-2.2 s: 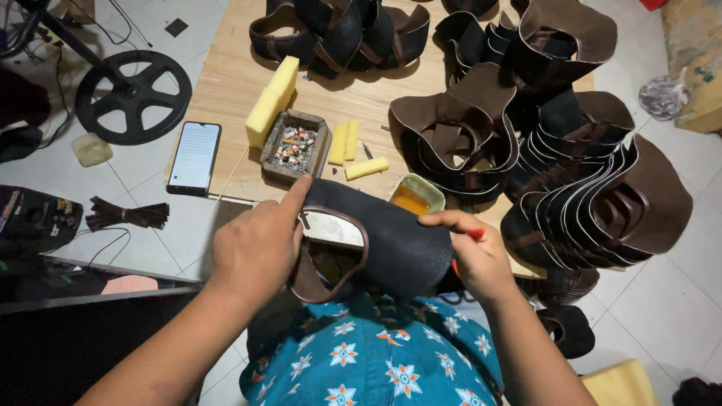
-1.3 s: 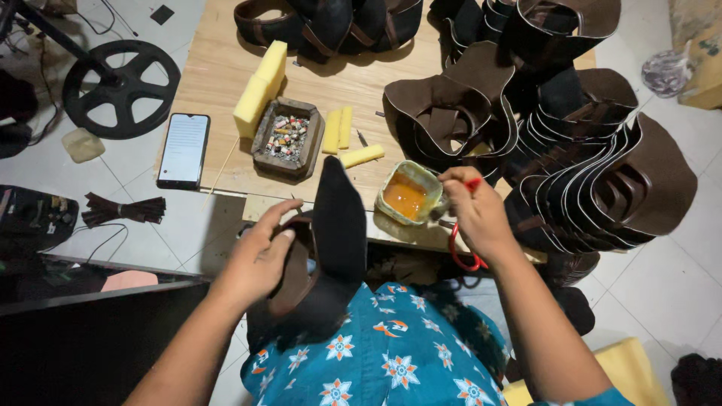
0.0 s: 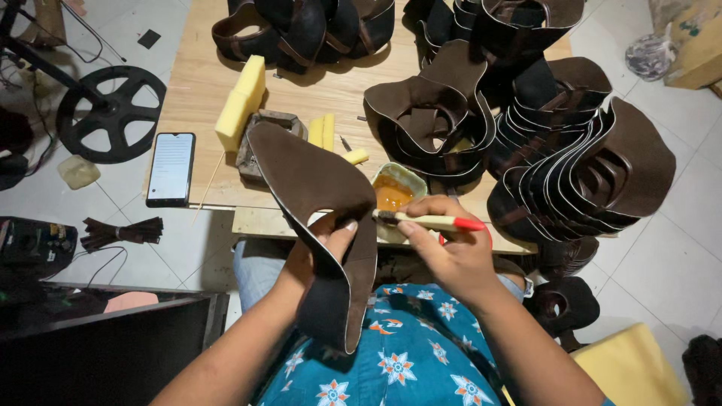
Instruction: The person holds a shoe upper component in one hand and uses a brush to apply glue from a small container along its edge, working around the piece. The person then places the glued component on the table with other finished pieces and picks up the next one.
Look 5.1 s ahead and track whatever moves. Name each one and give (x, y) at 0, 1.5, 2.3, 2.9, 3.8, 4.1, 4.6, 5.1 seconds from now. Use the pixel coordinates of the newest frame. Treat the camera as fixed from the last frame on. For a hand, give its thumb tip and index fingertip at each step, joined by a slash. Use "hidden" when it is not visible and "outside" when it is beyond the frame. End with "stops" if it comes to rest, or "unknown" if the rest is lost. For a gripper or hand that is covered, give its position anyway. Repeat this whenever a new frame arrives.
black shoe upper with brown lining: (325, 226) (308, 249) (321, 265) (318, 259) (313, 265) (299, 264) (341, 256) (298, 250)
glue brush with red-tipped handle: (431, 221) (425, 236) (400, 246) (395, 241) (397, 244) (399, 247) (409, 195) (437, 221)
left hand: (353, 224)/(355, 224) (345, 234)/(354, 227) (343, 238)/(349, 227) (352, 256)/(359, 243) (339, 241)/(343, 223) (333, 245)/(336, 225) (326, 240)/(327, 219) (336, 247)/(333, 225)
right hand: (409, 230)/(413, 214) (400, 245)/(407, 231) (383, 253)/(387, 242) (374, 247)/(380, 239) (378, 256)/(382, 248) (378, 258)/(382, 248) (400, 199)/(406, 191) (422, 225)/(419, 221)

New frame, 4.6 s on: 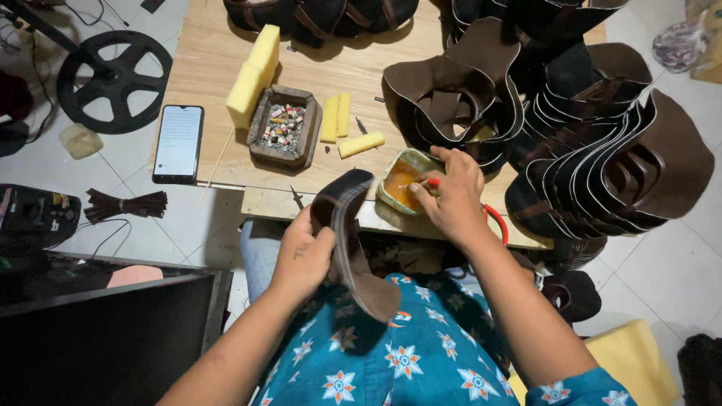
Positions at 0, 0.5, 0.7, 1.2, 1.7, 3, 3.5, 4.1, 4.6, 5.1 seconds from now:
black shoe upper with brown lining: (352, 242) (307, 235) (326, 248) (346, 269) (363, 258) (340, 264) (314, 268) (336, 256) (349, 258) (349, 259)
glue brush with red-tipped handle: (424, 184) (454, 213) (424, 225) (415, 228) (419, 229) (426, 230) (427, 185) (460, 198) (432, 202) (424, 201)
left hand: (337, 226)/(338, 205) (347, 233)/(345, 211) (357, 236)/(357, 214) (361, 221)/(361, 205) (351, 211)/(355, 196) (343, 193)/(340, 164) (319, 227)/(316, 246) (357, 232)/(346, 231) (367, 233)/(366, 222) (363, 236)/(358, 226)
right hand: (415, 187)/(422, 179) (438, 216)/(434, 211) (408, 233)/(410, 223) (395, 237)/(399, 228) (405, 240)/(402, 227) (405, 236)/(404, 227) (411, 191)/(428, 163) (442, 201)/(442, 199) (408, 205)/(409, 195) (406, 205)/(406, 195)

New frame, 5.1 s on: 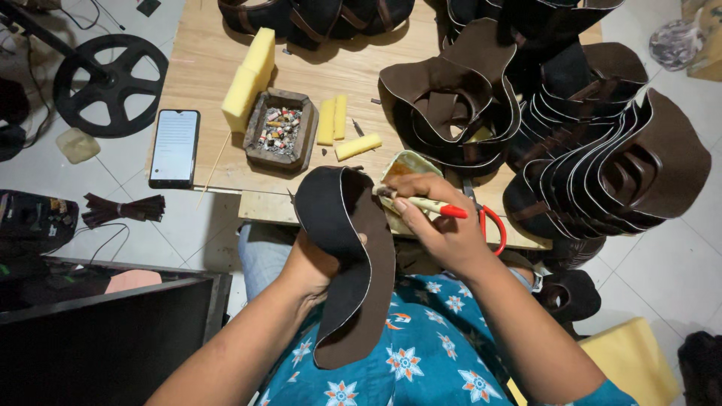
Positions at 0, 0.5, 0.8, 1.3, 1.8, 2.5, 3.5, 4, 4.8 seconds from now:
black shoe upper with brown lining: (347, 262) (339, 267) (334, 247) (315, 234) (340, 238) (343, 240) (325, 233) (334, 256) (316, 265)
glue brush with red-tipped handle: (422, 203) (422, 217) (432, 199) (443, 189) (446, 218) (436, 211) (443, 226) (458, 207) (466, 211)
left hand: (361, 239)/(356, 228) (355, 247)/(354, 231) (344, 237)/(342, 222) (331, 222)/(326, 211) (362, 224)/(366, 198) (364, 232)/(362, 231) (359, 219)/(370, 225) (336, 196)/(326, 163) (338, 222)/(334, 235)
right hand: (404, 208)/(404, 198) (402, 228)/(404, 221) (414, 206)/(416, 200) (428, 196)/(434, 184) (430, 215)/(424, 209) (418, 213)/(413, 208) (427, 227)/(424, 219) (446, 205)/(439, 197) (446, 213)/(442, 205)

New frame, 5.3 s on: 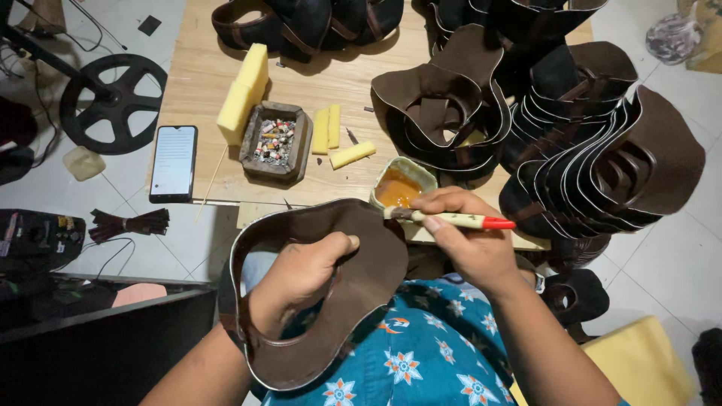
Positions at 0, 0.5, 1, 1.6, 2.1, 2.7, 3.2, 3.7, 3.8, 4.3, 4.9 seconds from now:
black shoe upper with brown lining: (322, 291) (317, 295) (304, 290) (320, 254) (329, 257) (334, 251) (349, 249) (354, 256) (355, 256) (351, 254) (352, 250)
glue brush with red-tipped handle: (451, 220) (447, 210) (447, 207) (423, 191) (458, 201) (440, 183) (448, 196) (472, 210) (463, 204) (455, 213) (449, 212)
left hand: (349, 239)/(348, 261) (356, 246)/(363, 275) (342, 233)/(362, 240) (328, 210)/(327, 177) (343, 217)/(352, 199) (352, 215)/(368, 185) (356, 204)/(365, 194) (373, 238)/(379, 210) (376, 238)/(381, 208) (370, 236)/(375, 209) (375, 245)/(380, 226)
right hand: (433, 223)/(428, 213) (429, 213)/(427, 204) (432, 210)/(430, 202) (407, 198)/(419, 186) (438, 202)/(438, 195) (419, 186)/(420, 178) (432, 196)/(433, 193) (451, 207)/(450, 201) (448, 205)/(446, 197) (434, 213)/(434, 209) (435, 211)/(431, 206)

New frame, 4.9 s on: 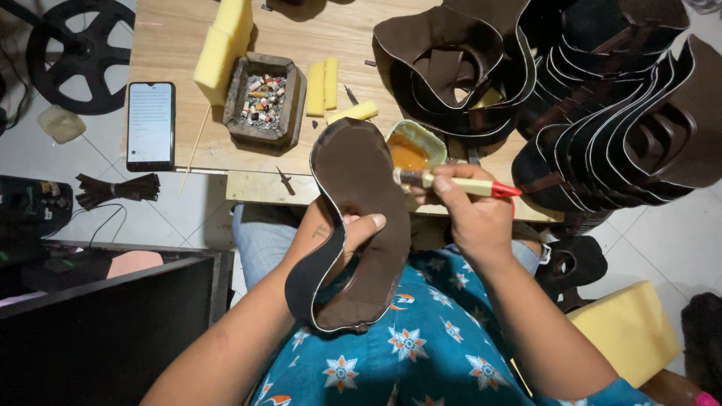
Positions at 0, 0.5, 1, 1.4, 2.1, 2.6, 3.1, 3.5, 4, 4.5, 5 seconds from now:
black shoe upper with brown lining: (352, 226) (352, 230) (323, 145) (320, 136) (306, 189) (324, 199) (342, 199) (342, 174) (343, 166) (341, 171) (357, 171)
glue brush with red-tipped handle: (458, 184) (461, 174) (467, 161) (456, 168) (463, 176) (457, 184) (467, 161) (458, 196) (456, 199) (456, 178) (477, 159)
left hand: (377, 221)/(382, 200) (381, 228)/(385, 216) (279, 149)/(296, 110) (284, 128)/(311, 88) (342, 189)/(346, 185) (368, 201)/(372, 202) (379, 204)/(350, 220) (378, 172)/(377, 170) (376, 158)/(377, 160) (377, 172)/(373, 172) (309, 175)/(323, 140)
right hand: (442, 183)/(439, 177) (436, 172)/(435, 165) (450, 159)/(449, 155) (433, 171)/(439, 158) (444, 178)/(447, 169) (439, 183)/(441, 173) (444, 165)/(448, 155) (431, 198)/(434, 193) (430, 203)/(432, 192) (431, 182)/(434, 173) (472, 147)/(464, 148)

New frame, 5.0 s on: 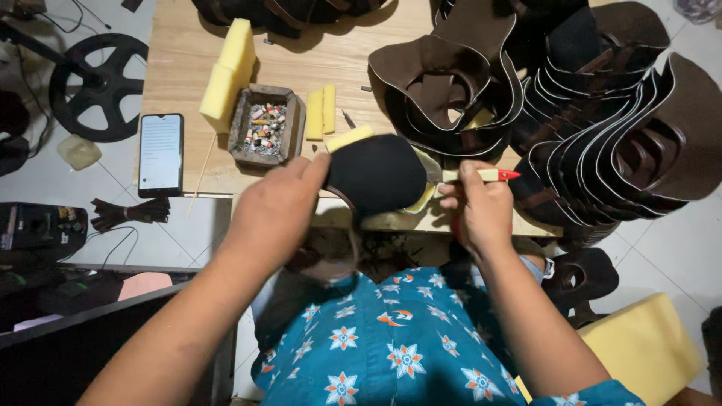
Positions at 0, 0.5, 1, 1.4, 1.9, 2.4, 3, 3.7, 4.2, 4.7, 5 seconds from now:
black shoe upper with brown lining: (355, 192) (334, 153) (346, 201) (348, 208) outside outside outside outside outside outside outside
glue brush with red-tipped handle: (474, 176) (453, 178) (450, 183) (450, 183) (450, 183) (450, 183) hidden hidden hidden hidden hidden
left hand: (309, 197)/(321, 163) (287, 165)/(276, 139) (353, 182)/(355, 187) (363, 185)/(366, 173) (335, 173)/(335, 173) (356, 192)/(346, 185) (373, 200)/(361, 191) (378, 192)/(376, 189) (375, 191)/(370, 185) stops
right hand: (468, 165)/(461, 165) (471, 189)/(454, 200) (414, 278)/(392, 213) (424, 277)/(400, 220) (690, 9)/outside outside outside outside outside outside outside

